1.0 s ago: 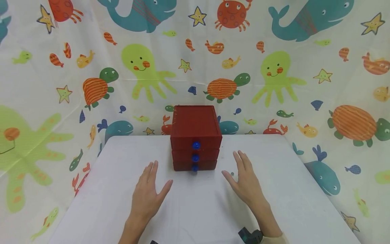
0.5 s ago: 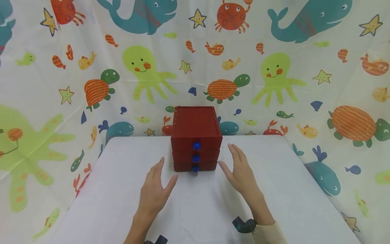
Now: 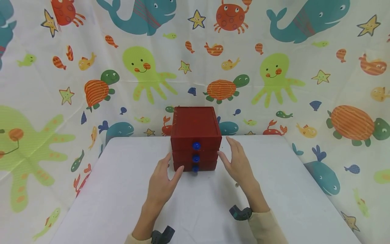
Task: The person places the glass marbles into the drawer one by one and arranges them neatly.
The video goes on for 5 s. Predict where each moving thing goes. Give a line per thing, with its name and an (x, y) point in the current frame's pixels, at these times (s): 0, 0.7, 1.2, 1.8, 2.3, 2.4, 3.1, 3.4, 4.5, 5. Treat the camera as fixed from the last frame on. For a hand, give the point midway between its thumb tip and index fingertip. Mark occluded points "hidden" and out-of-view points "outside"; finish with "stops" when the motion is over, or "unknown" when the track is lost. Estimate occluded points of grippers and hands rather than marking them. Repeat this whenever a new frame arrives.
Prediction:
red top drawer with blue knob: (196, 144) (196, 144) (196, 144) (196, 144) (196, 143) (196, 143) (197, 143) (197, 144) (198, 153) (199, 156)
left hand: (173, 160) (181, 155) (189, 152) (194, 148) (195, 147) (195, 146) (195, 146) (195, 147) (197, 160) (198, 164)
right hand: (219, 146) (217, 139) (217, 138) stops

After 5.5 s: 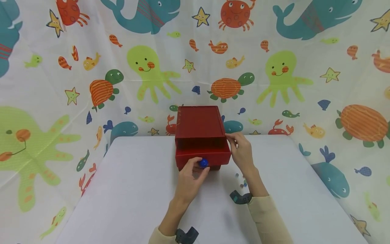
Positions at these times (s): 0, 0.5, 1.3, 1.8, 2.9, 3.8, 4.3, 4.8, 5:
left hand: (203, 166) (200, 168) (181, 150) (171, 138) (174, 137) stops
right hand: (224, 136) (224, 137) (224, 137) (224, 138) (224, 137) (223, 136) (228, 136) (231, 144) (232, 147)

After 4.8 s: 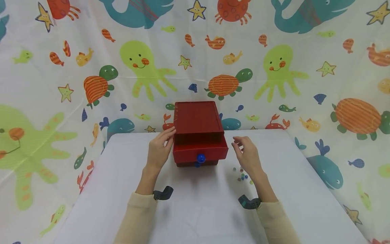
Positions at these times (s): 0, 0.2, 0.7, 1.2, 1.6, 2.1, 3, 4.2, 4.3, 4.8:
pale glass marble: (234, 169) (234, 169) (234, 169) (234, 169) (234, 169) (235, 169) (235, 169) (237, 165) (237, 164) (238, 160)
right hand: (230, 141) (230, 144) (232, 154) (232, 162) (232, 166) (232, 170) (232, 172) (235, 166) (235, 165) (235, 161)

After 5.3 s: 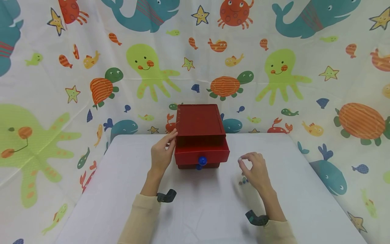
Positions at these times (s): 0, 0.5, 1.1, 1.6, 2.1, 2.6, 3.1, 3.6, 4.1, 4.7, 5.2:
pale glass marble: (239, 159) (241, 155) (239, 149) (229, 145) (217, 144) (214, 143) hidden hidden hidden hidden hidden
right hand: (237, 160) (238, 157) (235, 150) (226, 146) (214, 146) (211, 145) (213, 143) (218, 143) (224, 143) (231, 145) (234, 149)

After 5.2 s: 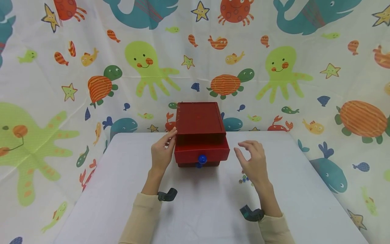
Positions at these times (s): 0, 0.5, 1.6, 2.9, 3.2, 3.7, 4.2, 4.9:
right hand: (234, 147) (238, 151) (241, 164) (239, 176) (239, 179) stops

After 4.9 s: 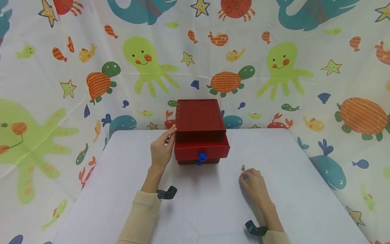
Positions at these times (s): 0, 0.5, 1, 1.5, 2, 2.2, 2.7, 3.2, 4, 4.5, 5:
amber glass marble: (241, 176) (241, 174) (242, 169) (242, 165) (244, 163) (244, 161) (246, 156) (241, 151) (229, 142) (228, 140) hidden
right hand: (238, 178) (239, 175) (240, 170) (240, 166) (241, 165) (241, 163) (242, 157) (238, 151) (225, 143) stops

